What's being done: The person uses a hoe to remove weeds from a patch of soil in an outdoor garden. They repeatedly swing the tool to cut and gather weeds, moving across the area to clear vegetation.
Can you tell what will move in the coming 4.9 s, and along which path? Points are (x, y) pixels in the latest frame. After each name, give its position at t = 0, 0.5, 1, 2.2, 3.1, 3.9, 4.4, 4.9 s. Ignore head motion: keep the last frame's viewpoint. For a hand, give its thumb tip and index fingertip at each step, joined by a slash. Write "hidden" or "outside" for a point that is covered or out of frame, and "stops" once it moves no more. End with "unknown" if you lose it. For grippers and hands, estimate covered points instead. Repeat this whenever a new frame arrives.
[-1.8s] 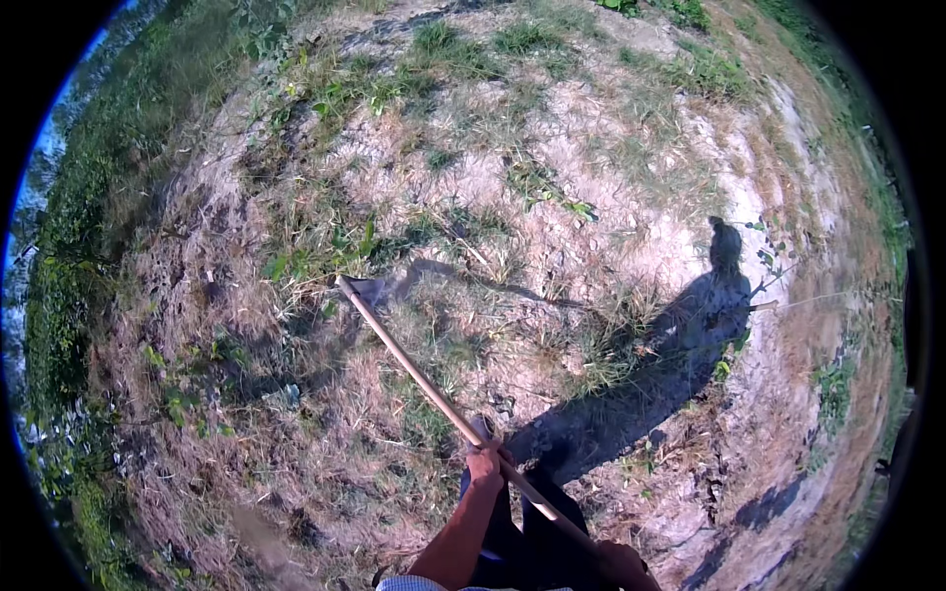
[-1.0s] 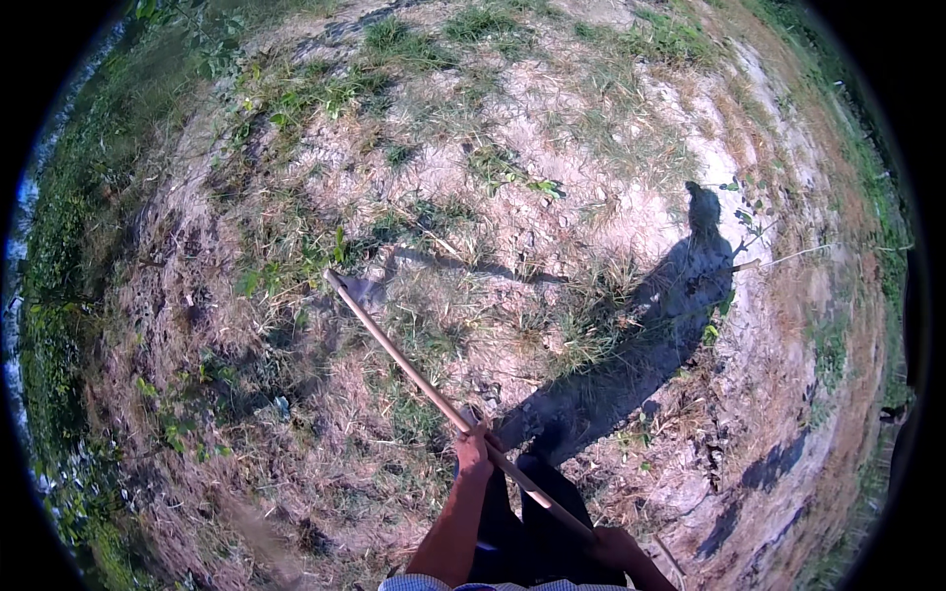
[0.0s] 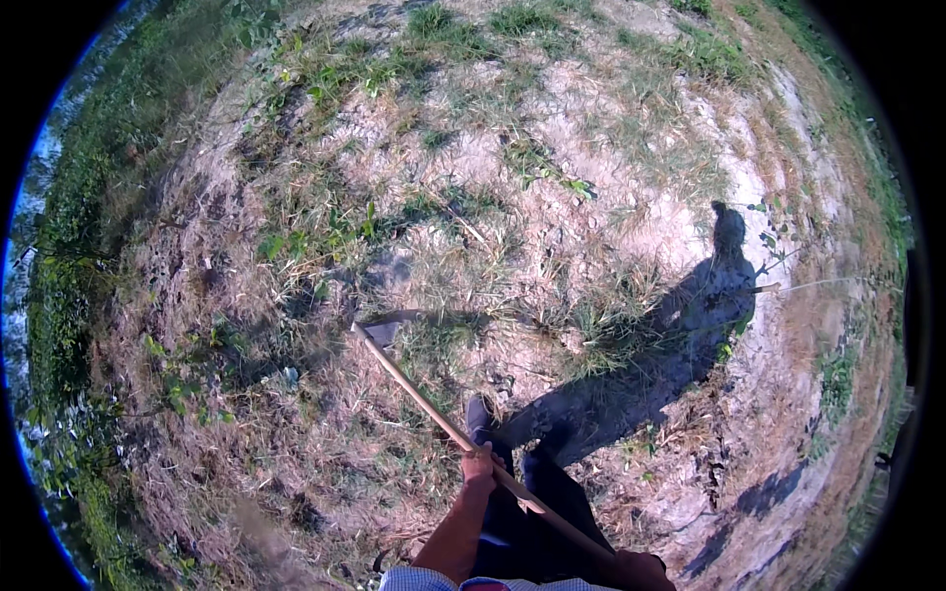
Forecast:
long wooden-handled hoe: (446, 426) (433, 434) (505, 420) (466, 415) (551, 408) (592, 448) (621, 433) (628, 387)
left hand: (490, 442)/(488, 450) (484, 447)/(484, 454) (562, 449)/(560, 459) (508, 436)/(505, 442) (571, 445)/(568, 446) (600, 496)/(595, 498) (620, 483)/(614, 486) (634, 453)/(629, 459)
right hand: (609, 572)/(621, 569) (622, 558)/(637, 550) outside/(669, 582) (623, 572)/(638, 567) outside outside outside outside

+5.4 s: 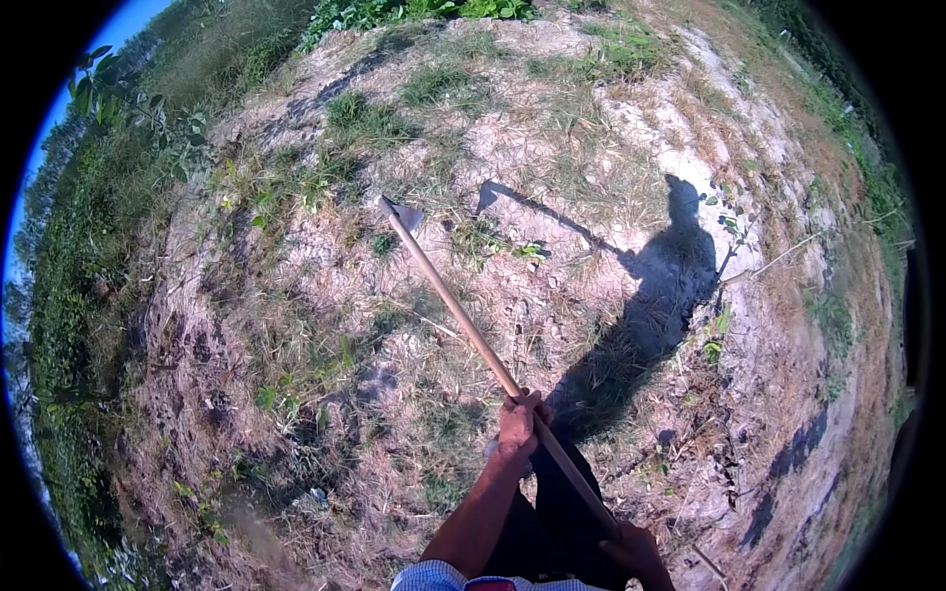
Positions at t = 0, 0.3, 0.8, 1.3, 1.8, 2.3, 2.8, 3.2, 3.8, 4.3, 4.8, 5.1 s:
long wooden-handled hoe: (486, 353) (514, 367) (516, 352) (459, 312) (467, 328) (494, 365) (493, 329) (519, 348) (525, 366) (485, 327) stops
left hand: (537, 392)/(529, 392) (577, 409)/(570, 419) (575, 382)/(577, 393) (509, 343)/(508, 353) (518, 353)/(517, 360) (557, 399)/(553, 407) (540, 358)/(538, 366) (573, 380)/(570, 388) (587, 403)/(583, 410) (531, 355)/(529, 366) (536, 365)/(533, 372) (525, 359)/(523, 366)
right hand: (603, 545)/(619, 538) (616, 503)/(632, 493) (677, 499)/(684, 496) (606, 478)/(622, 478) (628, 486)/(643, 484) (668, 513)/(673, 510) (637, 493)/(647, 496) (663, 527)/(669, 525) (683, 541)/(680, 535) (629, 501)/(631, 503) (642, 502)/(648, 502) (619, 506)/(626, 509)

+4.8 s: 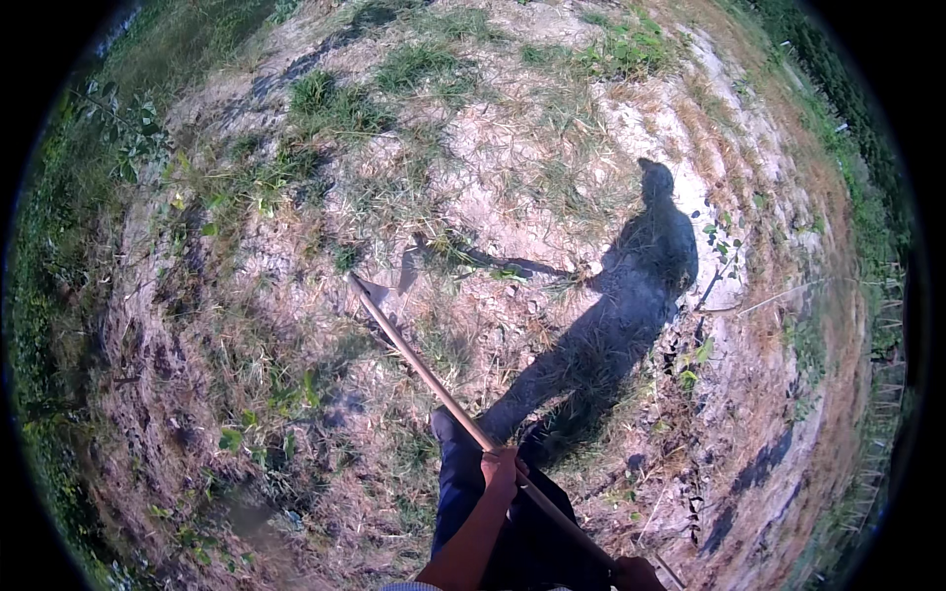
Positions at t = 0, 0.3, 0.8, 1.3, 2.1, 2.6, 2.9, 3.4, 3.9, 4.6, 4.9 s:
long wooden-handled hoe: (455, 409) (457, 403) (456, 417) (449, 448) (456, 460) (428, 437) (488, 444) (351, 396) (391, 411) (394, 414) (349, 398)
left hand: (516, 446)/(513, 453) (503, 436)/(501, 442) (507, 442)/(506, 451) (501, 468)/(500, 475) (515, 473)/(512, 480) (483, 450)/(484, 460) (551, 462)/(549, 469) (401, 408)/(401, 415) (442, 428)/(442, 437) (446, 432)/(447, 440) (400, 415)/(399, 420)
right hand: (612, 576)/(616, 572) (590, 577)/(596, 574) (611, 570)/(623, 566) (622, 580)/(632, 573) (644, 573)/(653, 566) (613, 558)/(625, 553) (673, 567)/(681, 559) (517, 525)/(536, 514) (548, 551)/(565, 542) (554, 556)/(572, 545) (533, 533)/(550, 522)

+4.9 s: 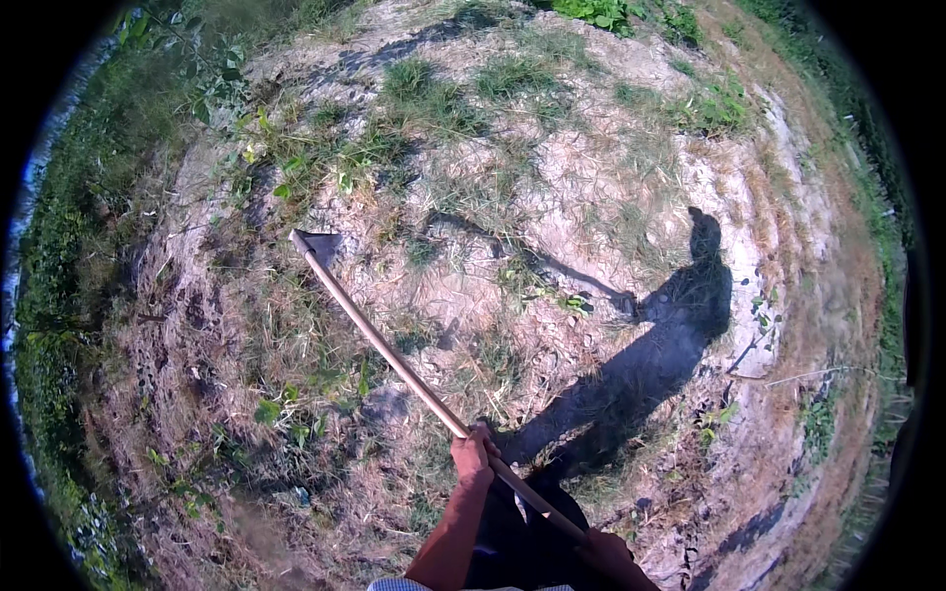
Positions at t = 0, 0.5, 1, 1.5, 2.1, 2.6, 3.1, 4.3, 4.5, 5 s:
long wooden-handled hoe: (432, 399) (504, 468) (435, 424) (474, 447) (512, 425) (512, 397) (533, 349) (593, 357) (576, 301) (586, 325)
left hand: (482, 425)/(479, 429) (562, 491)/(557, 497) (483, 441)/(484, 448) (512, 448)/(514, 451) (511, 421)/(514, 425) (494, 399)/(494, 404) (550, 371)/(547, 375) (618, 413)/(615, 415) (605, 345)/(600, 349) (607, 372)/(602, 376)
right hand: (577, 551)/(591, 543) outside (600, 566)/(606, 559) (651, 572)/(653, 560) (700, 519)/(696, 512) (698, 482)/(697, 471) (688, 513)/(691, 502) (688, 569)/(687, 570) (655, 528)/(659, 527) (640, 494)/(645, 504)

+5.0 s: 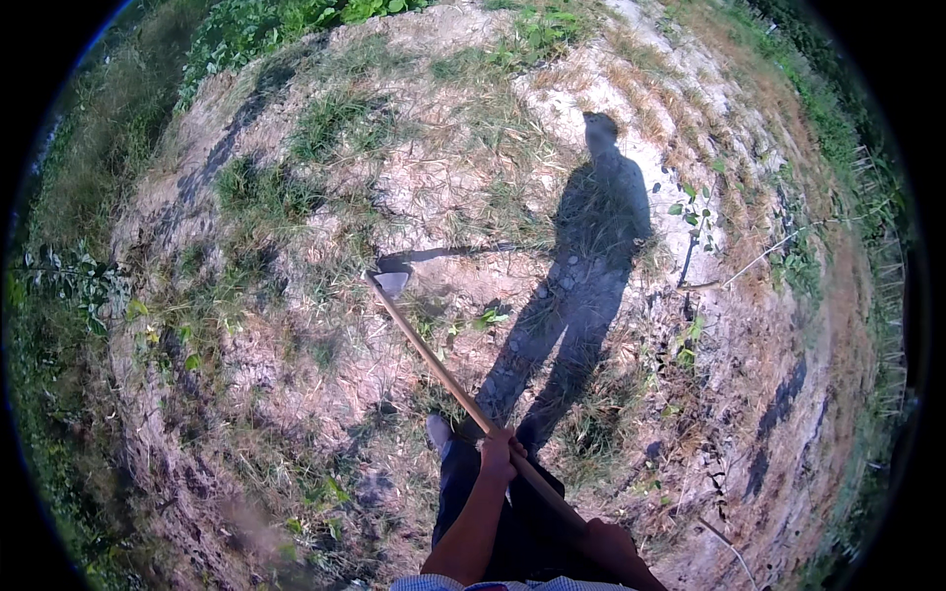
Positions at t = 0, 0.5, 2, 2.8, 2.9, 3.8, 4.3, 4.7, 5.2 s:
long wooden-handled hoe: (464, 399) (392, 373) (357, 394) (325, 395) (357, 409) (353, 403) (361, 399) (350, 398) (401, 397)
left hand: (510, 426)/(507, 432) (444, 403)/(445, 412) (426, 399)/(433, 412) (383, 396)/(388, 407) (417, 409)/(421, 418) (418, 404)/(422, 414) (419, 402)/(422, 412) (408, 401)/(411, 411) (477, 396)/(479, 405)
right hand: (576, 539)/(593, 535) (535, 525)/(547, 514) (553, 492)/(561, 476) (514, 495)/(530, 481) (548, 499)/(560, 496) (561, 496)/(574, 483) (565, 512)/(589, 499) (566, 506)/(589, 493) (648, 479)/(656, 467)

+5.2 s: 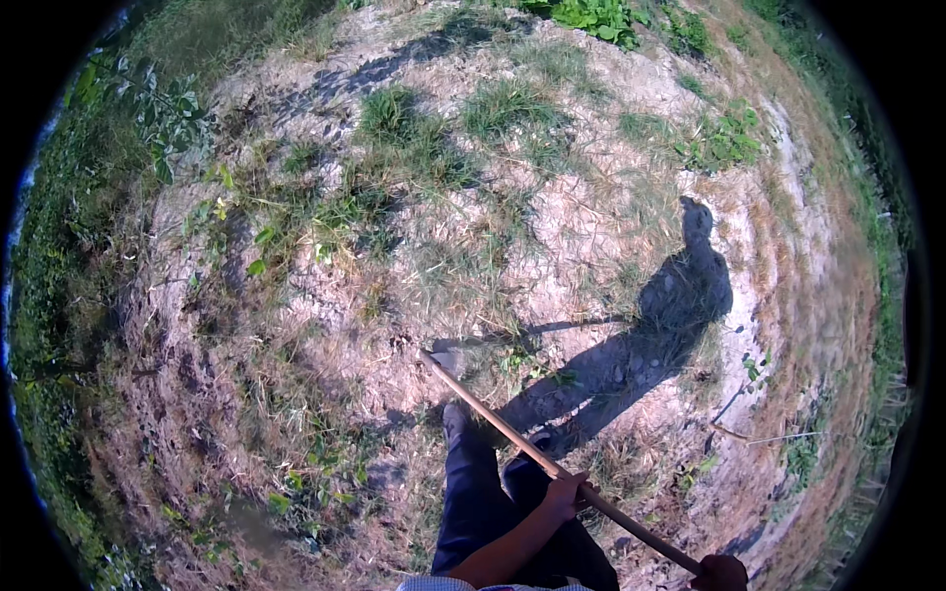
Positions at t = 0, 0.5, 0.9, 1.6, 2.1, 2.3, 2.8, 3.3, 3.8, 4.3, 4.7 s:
long wooden-handled hoe: (528, 448) (411, 378) (445, 405) (484, 349) (562, 385) (558, 379) (537, 280) (578, 282) (626, 246) (633, 228) (595, 168)
left hand: (585, 471)/(582, 478) (450, 399)/(453, 409) (496, 434)/(497, 445) (530, 382)/(528, 391) (581, 414)/(578, 420) (579, 411)/(576, 416) (570, 315)/(565, 322) (610, 335)/(604, 344) (654, 293)/(649, 299) (656, 268)/(656, 274) (629, 196)/(632, 206)
right hand: (696, 579)/(700, 573) (544, 525)/(561, 516) (571, 570)/(588, 562) (603, 503)/(612, 497) (674, 545)/(676, 541) (665, 546)/(666, 542) (620, 487)/(627, 486) (628, 421)/(634, 427) (718, 391)/(718, 401) (743, 367)/(744, 374) (713, 324)/(716, 330)

